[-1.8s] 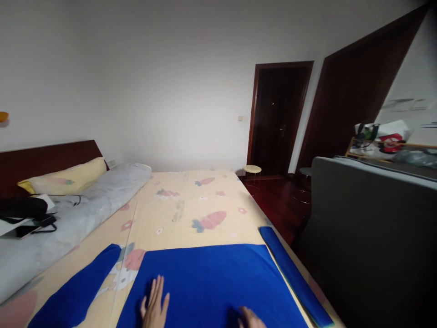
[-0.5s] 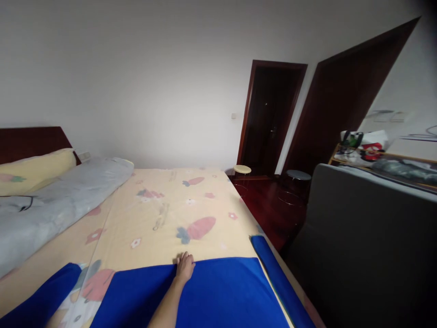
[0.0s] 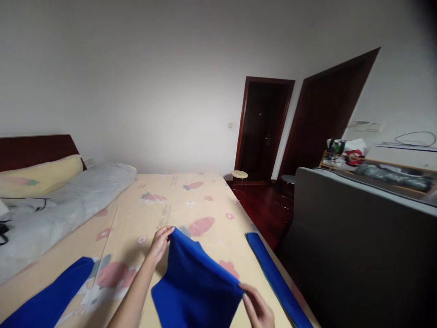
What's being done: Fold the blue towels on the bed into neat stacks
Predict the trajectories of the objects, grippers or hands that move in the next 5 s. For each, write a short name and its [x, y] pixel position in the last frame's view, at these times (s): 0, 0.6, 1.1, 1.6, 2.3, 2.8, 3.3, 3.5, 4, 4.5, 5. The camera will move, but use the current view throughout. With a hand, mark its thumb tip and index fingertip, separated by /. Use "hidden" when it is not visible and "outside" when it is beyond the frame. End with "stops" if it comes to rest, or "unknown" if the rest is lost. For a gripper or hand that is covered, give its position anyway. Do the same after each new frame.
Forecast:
blue towel: [198, 287] [193, 272] [194, 259] [194, 248] [195, 244] [193, 253] [194, 267] [192, 262] [193, 217] [196, 282] [197, 295]
left hand: [175, 228]/[175, 232] [141, 233]/[141, 230] [141, 225]/[142, 217] [140, 210]/[140, 204] [145, 213]/[144, 207] [144, 221]/[140, 220] [144, 229]/[142, 228] [149, 228]/[146, 226] [156, 216]/[156, 215] outside outside

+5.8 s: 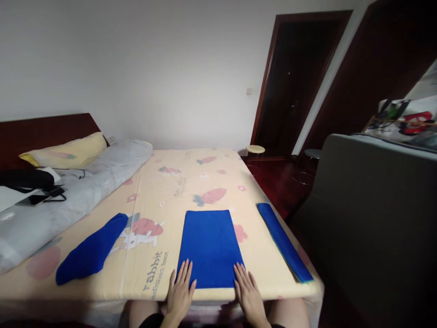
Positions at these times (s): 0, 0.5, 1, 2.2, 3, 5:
left hand: [193, 281]/[193, 263] [179, 291]/[185, 279] [170, 288]/[179, 284] [191, 266]/[190, 251] [197, 245]/[201, 232] [174, 291]/[183, 288]
right hand: [234, 282]/[233, 266] [252, 289]/[241, 274] [254, 288]/[243, 278] [228, 265]/[230, 249] [211, 245]/[210, 231] [251, 289]/[243, 284]

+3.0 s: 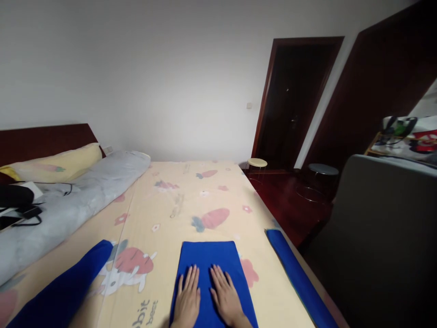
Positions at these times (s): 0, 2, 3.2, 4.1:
blue towel: [210, 287] [210, 287] [211, 298] [211, 298]
left hand: [195, 289]/[199, 270] outside unknown
right hand: [213, 289]/[211, 270] outside outside outside

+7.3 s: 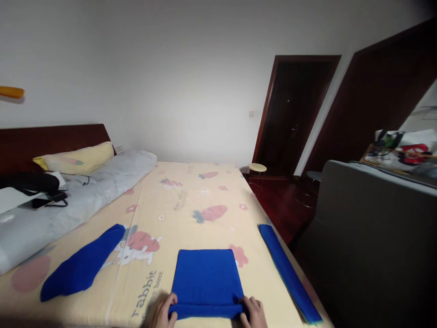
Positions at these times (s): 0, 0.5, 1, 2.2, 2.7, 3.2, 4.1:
left hand: [170, 312]/[179, 302] [199, 314]/[208, 298] [170, 315]/[182, 295] [187, 314]/[195, 283] [176, 315]/[191, 289] [173, 305]/[180, 295] [183, 304]/[190, 279]
right hand: [242, 310]/[238, 304] [213, 312]/[207, 302] [240, 317]/[232, 294] [222, 312]/[217, 282] [233, 311]/[225, 291] unknown

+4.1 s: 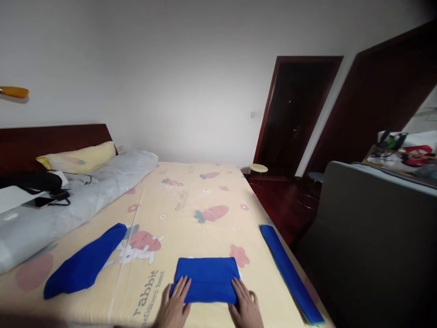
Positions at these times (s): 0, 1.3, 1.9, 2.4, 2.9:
blue towel: [207, 281] [208, 294] [207, 293] [208, 291] [205, 300]
left hand: [184, 304]/[191, 279] [170, 306]/[175, 295] [199, 310]/[207, 290] [170, 313]/[184, 284] [168, 298]/[174, 288]
right hand: [232, 303]/[230, 281] [240, 302]/[239, 297] [218, 312]/[209, 291] [241, 309]/[233, 286] [239, 299]/[236, 284]

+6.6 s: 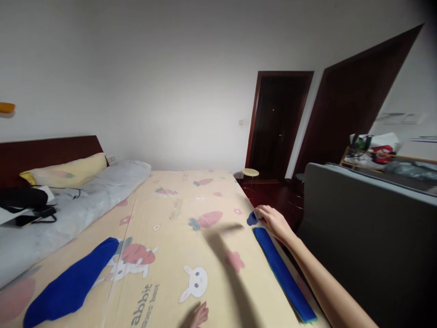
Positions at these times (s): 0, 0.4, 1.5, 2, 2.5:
blue towel: [263, 222] [271, 263] [278, 270] stops
blue towel: [72, 286] [72, 286] [72, 286] [93, 279] [153, 282]
left hand: [205, 308]/[212, 304] outside/[209, 308] unknown
right hand: [262, 220]/[254, 214] [287, 298]/[274, 287] unknown

